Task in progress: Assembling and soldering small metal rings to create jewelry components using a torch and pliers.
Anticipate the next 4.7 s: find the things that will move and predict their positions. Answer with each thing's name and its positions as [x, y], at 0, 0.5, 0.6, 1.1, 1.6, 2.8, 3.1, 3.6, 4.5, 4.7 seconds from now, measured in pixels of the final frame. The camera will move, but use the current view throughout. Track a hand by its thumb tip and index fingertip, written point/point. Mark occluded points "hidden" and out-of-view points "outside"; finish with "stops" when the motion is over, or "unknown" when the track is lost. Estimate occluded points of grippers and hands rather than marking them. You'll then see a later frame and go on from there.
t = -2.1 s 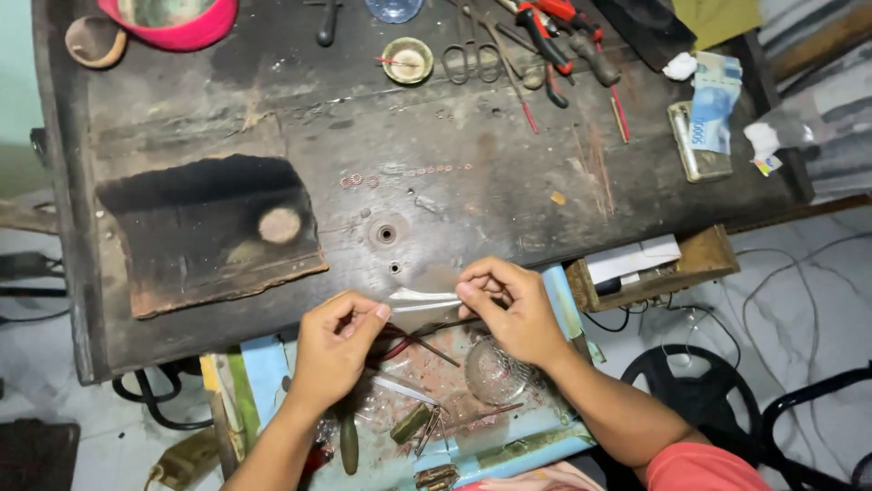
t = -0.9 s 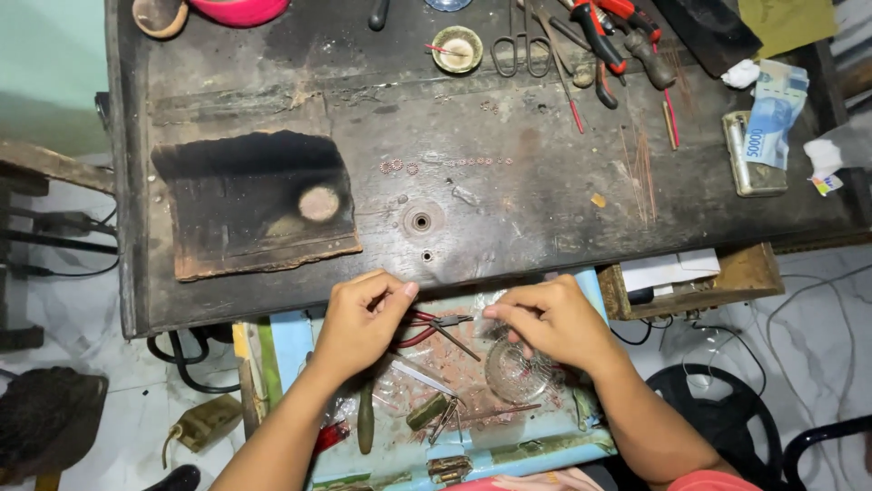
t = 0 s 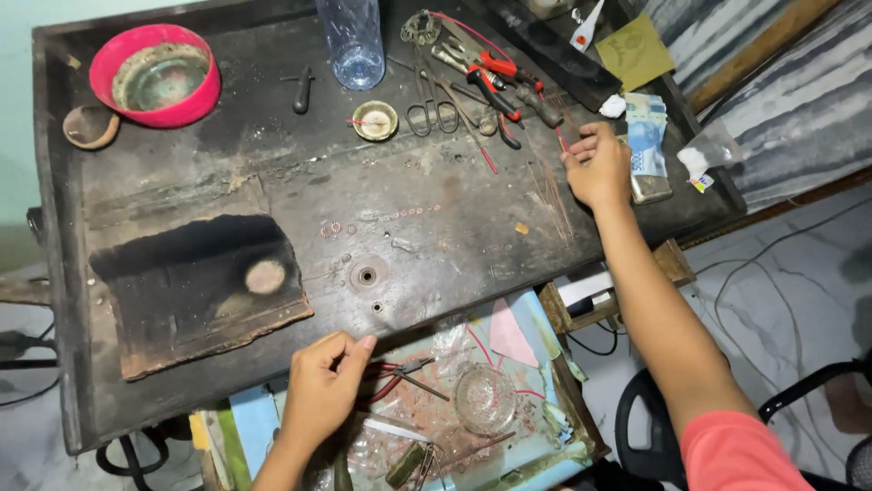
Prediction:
left hand: [368, 341]/[341, 379] [373, 343]/[348, 380] [373, 343]/[347, 380] [375, 343]/[347, 382] [375, 344]/[348, 382] [374, 344]/[361, 374] stops
right hand: [562, 155]/[580, 135] [566, 121]/[585, 100] [578, 121]/[585, 100] [575, 128]/[614, 86] [572, 142]/[588, 80] [441, 289]/[435, 269] [432, 287]/[427, 266] [434, 280]/[431, 260] [437, 275]/[435, 254] [437, 277]/[435, 255]

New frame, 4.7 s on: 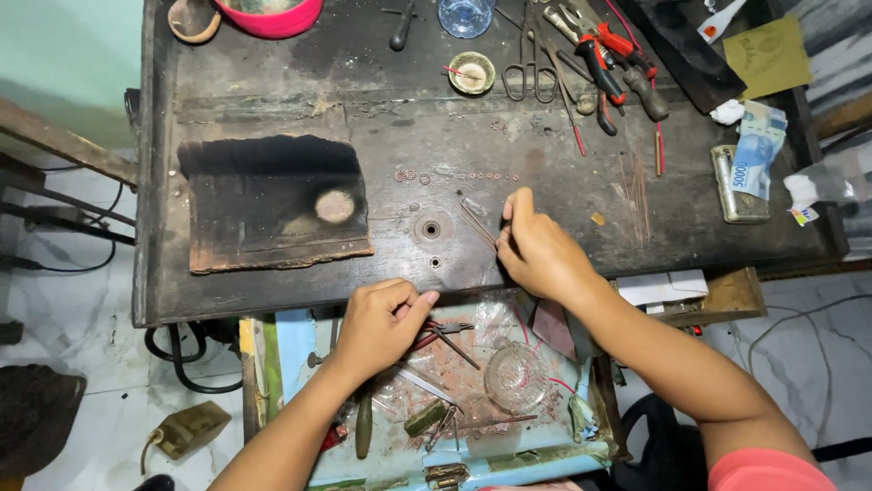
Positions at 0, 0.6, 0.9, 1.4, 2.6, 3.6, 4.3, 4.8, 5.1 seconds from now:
bundle of short copper wires: [478, 222] [476, 227] [477, 233] [482, 228] [484, 233] [484, 236] [479, 238] [472, 241] [466, 249]
right hand: [504, 244]/[508, 222] [502, 247]/[512, 218] [505, 249]/[516, 221] [506, 250]/[520, 221] [500, 281]/[516, 257] [496, 292]/[510, 260] [495, 297]/[512, 256] [488, 306]/[504, 268] [474, 317]/[487, 273]

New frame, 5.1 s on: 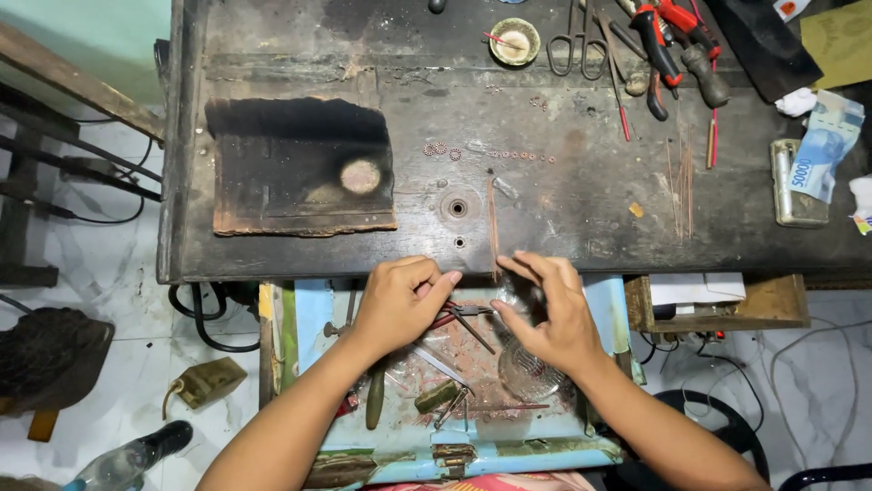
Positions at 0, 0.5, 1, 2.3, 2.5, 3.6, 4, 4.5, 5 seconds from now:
small red-handled pliers: [456, 312] [456, 312] [465, 311] [396, 256] [402, 257] [432, 285] [449, 269] [467, 280] [478, 278]
single thin copper wire: hidden hidden hidden [524, 247] [516, 251] [556, 288] [586, 266] [572, 286] hidden
left hand: [453, 275]/[434, 296] [441, 264]/[436, 275] [449, 326]/[455, 308] [436, 270]/[430, 248] [438, 269]/[435, 253] [455, 296]/[461, 269] [469, 275]/[478, 248] [473, 284]/[481, 257] [461, 295]/[479, 260]
right hand: [496, 302]/[514, 257] [488, 279]/[500, 232] [491, 280]/[506, 243] [566, 245]/[597, 240] [565, 247]/[593, 243] [511, 272]/[512, 268] [532, 232]/[544, 235] [521, 252]/[532, 258] [505, 274]/[514, 275]

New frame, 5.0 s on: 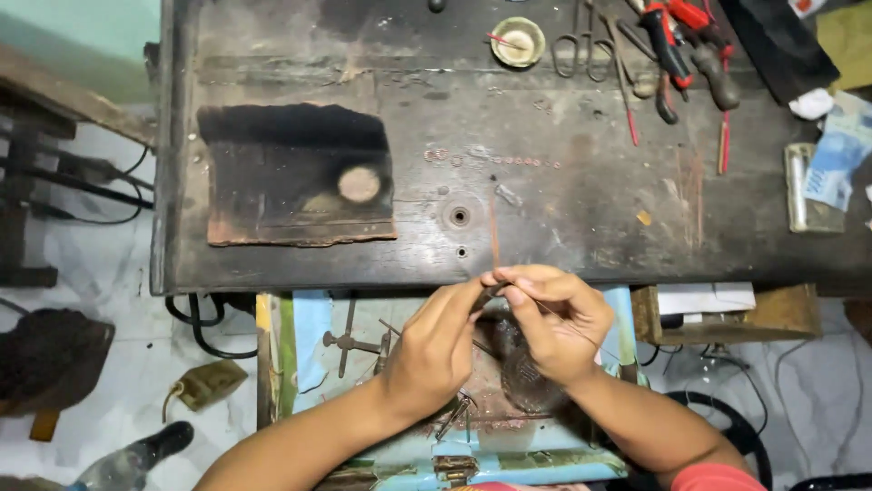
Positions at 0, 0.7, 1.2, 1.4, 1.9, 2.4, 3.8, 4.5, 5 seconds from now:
small red-handled pliers: [485, 295] [484, 298] [486, 303] [487, 307] [483, 308] [484, 308] [482, 316] [491, 337] [492, 345]
single thin copper wire: hidden hidden hidden hidden [554, 324] [555, 325] hidden [566, 379] [580, 361]
left hand: [467, 313]/[487, 277] [461, 310]/[481, 281] [465, 314]/[484, 282] [464, 315]/[484, 288] [464, 307]/[490, 284] [467, 308]/[491, 283] [476, 316]/[489, 291] [496, 342]/[490, 334] [495, 349]/[493, 335]
right hand: [514, 291]/[523, 293] [515, 292]/[526, 298] [511, 299]/[520, 292] [513, 301]/[518, 297] [510, 303]/[518, 302] [509, 303]/[517, 302] [501, 310]/[511, 305] [515, 347]/[511, 337] [523, 353]/[521, 343]

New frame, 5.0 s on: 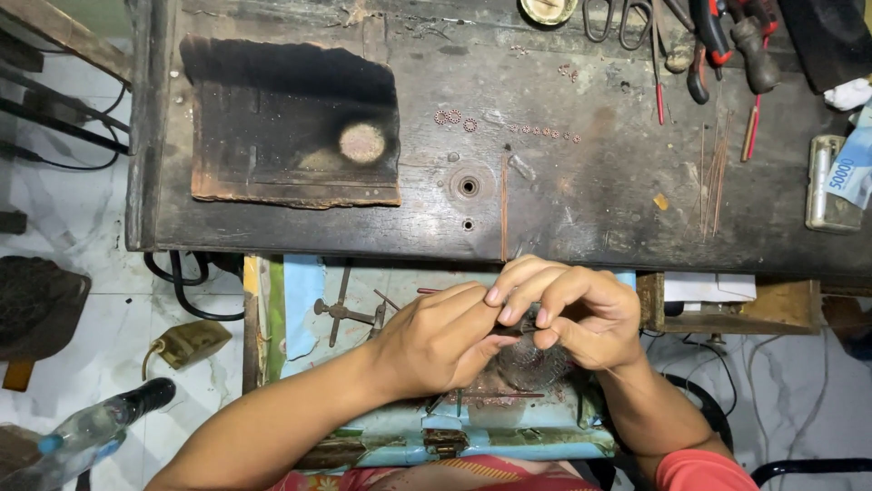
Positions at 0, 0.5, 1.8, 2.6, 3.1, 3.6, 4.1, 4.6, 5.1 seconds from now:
small red-handled pliers: [505, 329] [504, 326] [500, 320] [498, 318] [497, 317] [496, 314] [494, 297] [438, 215] [450, 213]
single thin copper wire: [602, 351] [620, 333] [638, 294] [631, 266] [629, 262] [626, 256] [619, 232] [605, 209] hidden
left hand: [510, 334]/[506, 318] [501, 330]/[487, 327] [496, 327]/[489, 318] [491, 324]/[485, 316] [494, 325]/[488, 314] [493, 323]/[485, 314] [496, 304]/[488, 299] [439, 228]/[433, 205] [445, 230]/[440, 197]
right hand: [543, 340]/[539, 328] [544, 322]/[546, 314] [546, 316]/[544, 309] [543, 308]/[540, 305] [544, 307]/[541, 302] [539, 304]/[539, 299] [530, 289]/[532, 279] [566, 206]/[573, 213] [604, 185]/[613, 199]

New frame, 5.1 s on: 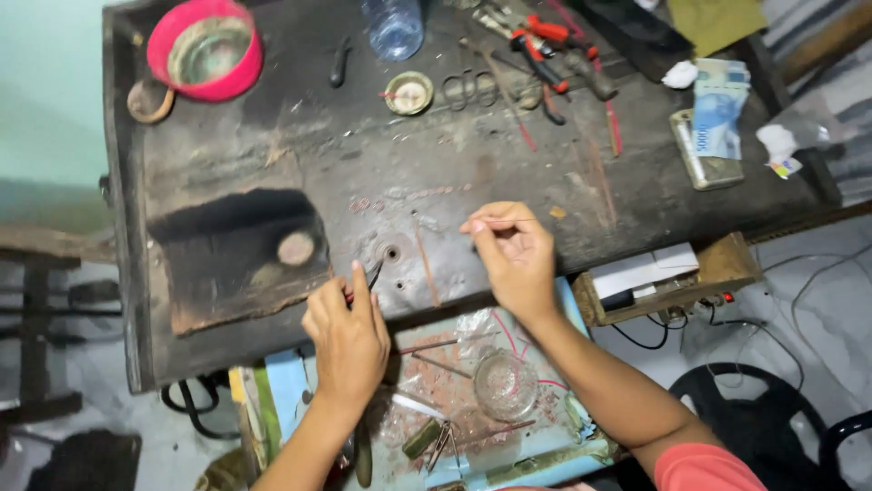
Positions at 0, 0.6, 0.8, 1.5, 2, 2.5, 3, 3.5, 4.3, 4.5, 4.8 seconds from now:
small red-handled pliers: [365, 282] hidden hidden hidden [351, 303] stops
dark metal scissors: [465, 72] [439, 129] [429, 151] [387, 243] [429, 353] [428, 353] [424, 350] [415, 341] [398, 338] [421, 350] [419, 360]
single thin copper wire: hidden hidden hidden hidden hidden hidden hidden hidden hidden [439, 285] [434, 251]
left hand: [371, 297]/[357, 271] [475, 78]/[468, 73] [475, 76]/[460, 72] [392, 284]/[402, 264] [432, 395]/[426, 349] [425, 390]/[423, 347] [416, 387]/[420, 347] [408, 381]/[411, 345] [400, 376]/[393, 341] [407, 396]/[408, 352] [395, 397]/[396, 376]
right hand: [475, 222]/[485, 230] [527, 187]/[534, 185] [528, 188]/[541, 183] [513, 207]/[512, 202] [446, 286]/[450, 269] [442, 290]/[452, 280] [435, 283]/[433, 288] [470, 251]/[461, 255] [458, 275]/[455, 272] [451, 263]/[449, 258] [451, 264]/[449, 258]

